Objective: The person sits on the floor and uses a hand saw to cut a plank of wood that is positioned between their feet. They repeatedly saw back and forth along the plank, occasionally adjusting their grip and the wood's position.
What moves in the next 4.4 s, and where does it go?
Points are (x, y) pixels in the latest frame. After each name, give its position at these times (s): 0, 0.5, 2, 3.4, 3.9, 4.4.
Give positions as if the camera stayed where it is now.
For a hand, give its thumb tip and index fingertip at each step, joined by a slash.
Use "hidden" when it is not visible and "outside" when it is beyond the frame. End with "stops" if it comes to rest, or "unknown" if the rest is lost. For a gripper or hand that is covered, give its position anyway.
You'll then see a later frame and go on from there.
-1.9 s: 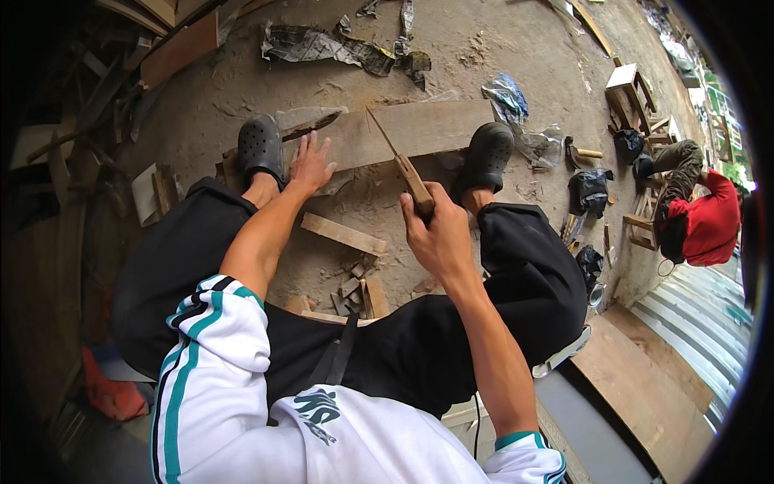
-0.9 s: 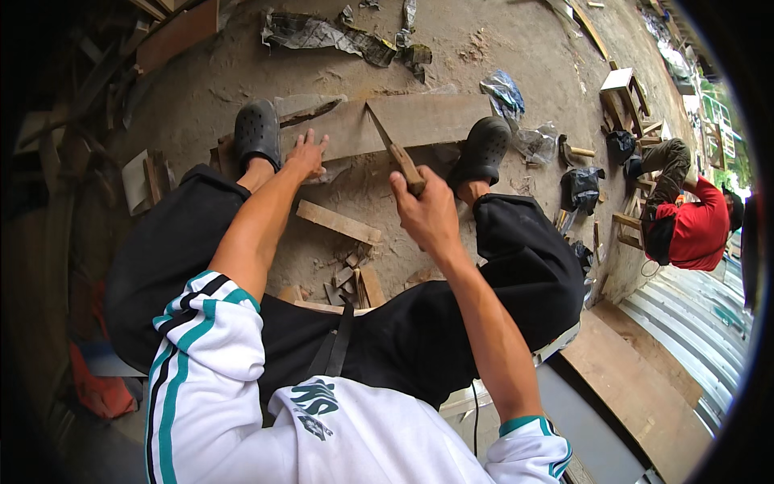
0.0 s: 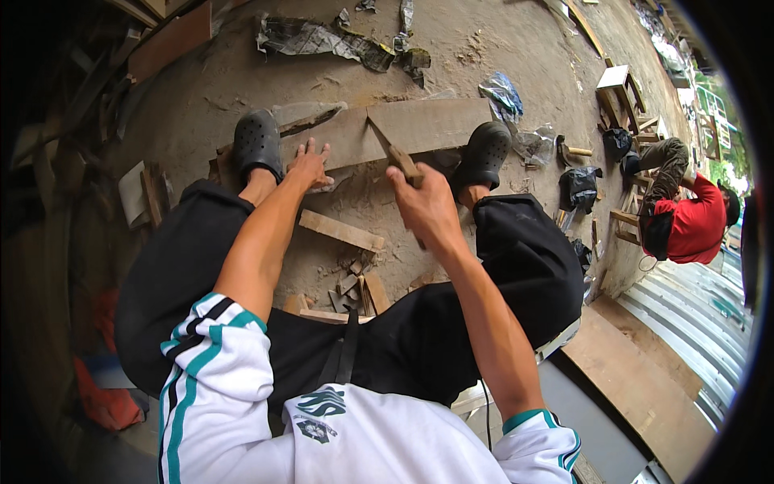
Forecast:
hand saw with wooden handle: (394, 152) (394, 150) (394, 159) (393, 161) (389, 171) (397, 195)
right hand: (392, 173)/(403, 183) (392, 165)/(398, 177) (397, 182)/(400, 191) (393, 192)/(396, 201) (386, 209)/(389, 213) (390, 226)/(391, 227)

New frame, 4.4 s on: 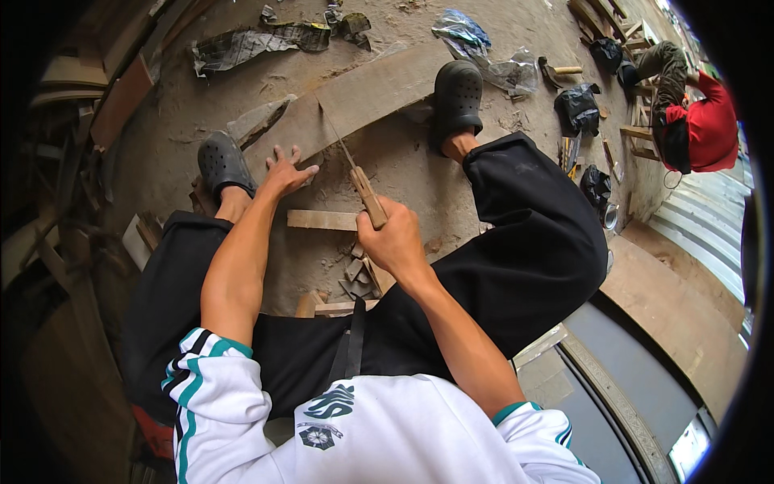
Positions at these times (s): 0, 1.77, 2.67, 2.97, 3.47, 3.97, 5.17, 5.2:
hand saw with wooden handle: (357, 173) (355, 179) (360, 191) (372, 201) (365, 173) (346, 134) (367, 183) (373, 191)
right hand: (357, 209)/(362, 208) (363, 219)/(368, 220) (364, 221)/(369, 225) (382, 235)/(386, 237) (374, 211)/(380, 215) (356, 175)/(363, 179) (379, 195)/(384, 224) (383, 205)/(389, 234)

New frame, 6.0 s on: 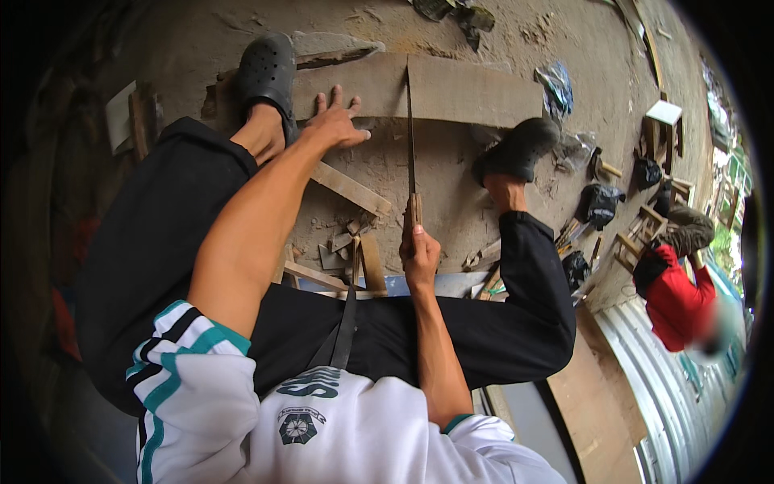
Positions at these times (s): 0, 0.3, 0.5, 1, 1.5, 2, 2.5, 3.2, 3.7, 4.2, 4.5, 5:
hand saw with wooden handle: (414, 197) (416, 137) (416, 153) (419, 129) (408, 175) (413, 169) (404, 157) (398, 191) (404, 162) (421, 186) (464, 242) (541, 222)
right hand: (416, 218)/(406, 241) (419, 176)/(409, 202) (421, 182)/(412, 206) (423, 164)/(411, 189) (409, 209)/(401, 234) (416, 197)/(406, 223) (406, 181)/(395, 205) (396, 220)/(387, 236) (401, 189)/(393, 209) (420, 210)/(409, 234) (482, 274)/(457, 293) (521, 276)/(522, 265)

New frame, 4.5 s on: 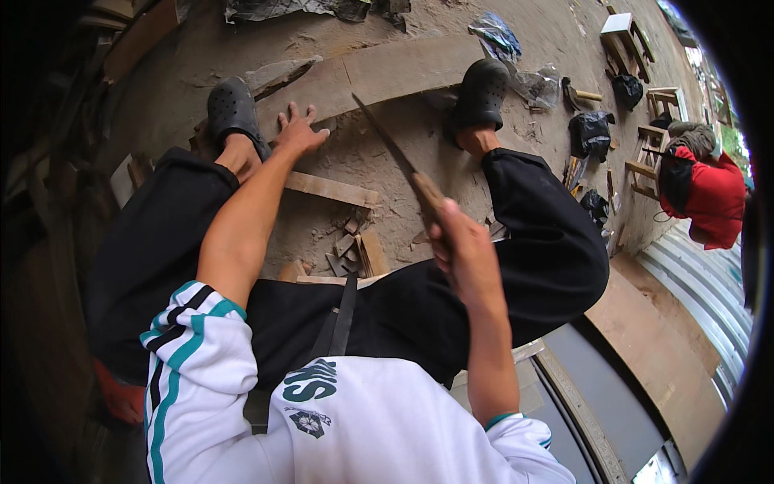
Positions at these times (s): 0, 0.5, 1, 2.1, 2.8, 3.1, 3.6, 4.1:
hand saw with wooden handle: (417, 180) (487, 131) (402, 128) (386, 128) (366, 97) (361, 102) (366, 96) (376, 105)
left hand: (328, 134)/(311, 109) (357, 77)/(331, 48) (329, 128)/(338, 104) (308, 130)/(312, 101) (310, 112)/(309, 106) (315, 108)/(309, 109) (317, 107)/(315, 101) (308, 111)/(315, 96)
right hand: (448, 204)/(435, 236) (487, 189)/(490, 183) (412, 174)/(427, 169) (393, 167)/(409, 166) (367, 113)/(389, 124) (361, 127)/(380, 142) (372, 121)/(383, 134) (383, 127)/(392, 144)

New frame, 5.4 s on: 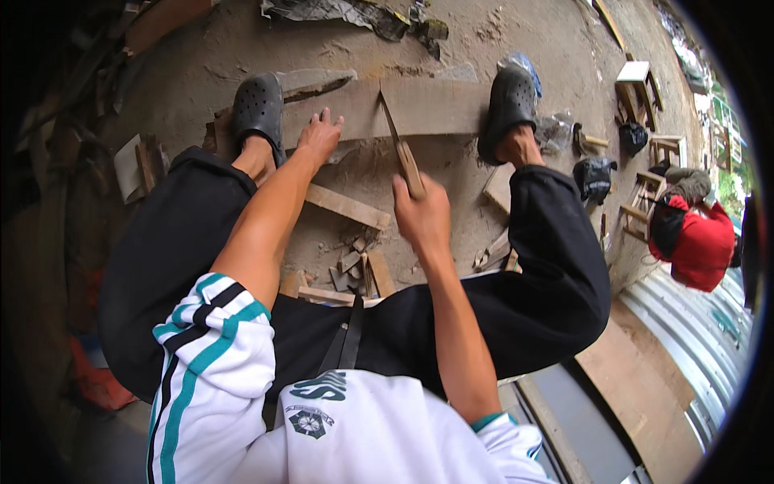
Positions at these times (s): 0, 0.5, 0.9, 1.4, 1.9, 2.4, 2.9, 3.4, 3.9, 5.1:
hand saw with wooden handle: (402, 146) (403, 166) (406, 179) (399, 149) (405, 198) (399, 154) (399, 197) (405, 160) (406, 188) (398, 153)
right hand: (398, 175)/(405, 193) (403, 202)/(406, 213) (403, 211)/(407, 223) (399, 194)/(402, 206) (403, 237)/(402, 243) (398, 196)/(400, 205) (395, 237)/(398, 243) (404, 198)/(406, 209) (402, 224)/(406, 232) (396, 195)/(399, 204)

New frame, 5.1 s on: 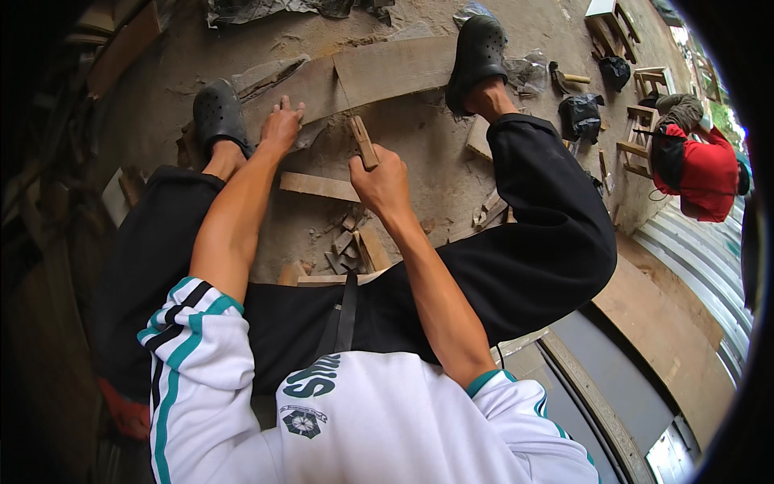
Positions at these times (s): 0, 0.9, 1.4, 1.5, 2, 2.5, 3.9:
hand saw with wooden handle: (357, 122) (365, 134) (371, 142) (365, 143) (373, 158) (361, 137) (367, 140)
right hand: (363, 164)/(370, 173) (370, 174)/(378, 184) (378, 184)/(383, 188) (370, 184)/(376, 189) (380, 196)/(382, 203) (373, 184)/(377, 191) (370, 183)/(372, 184)

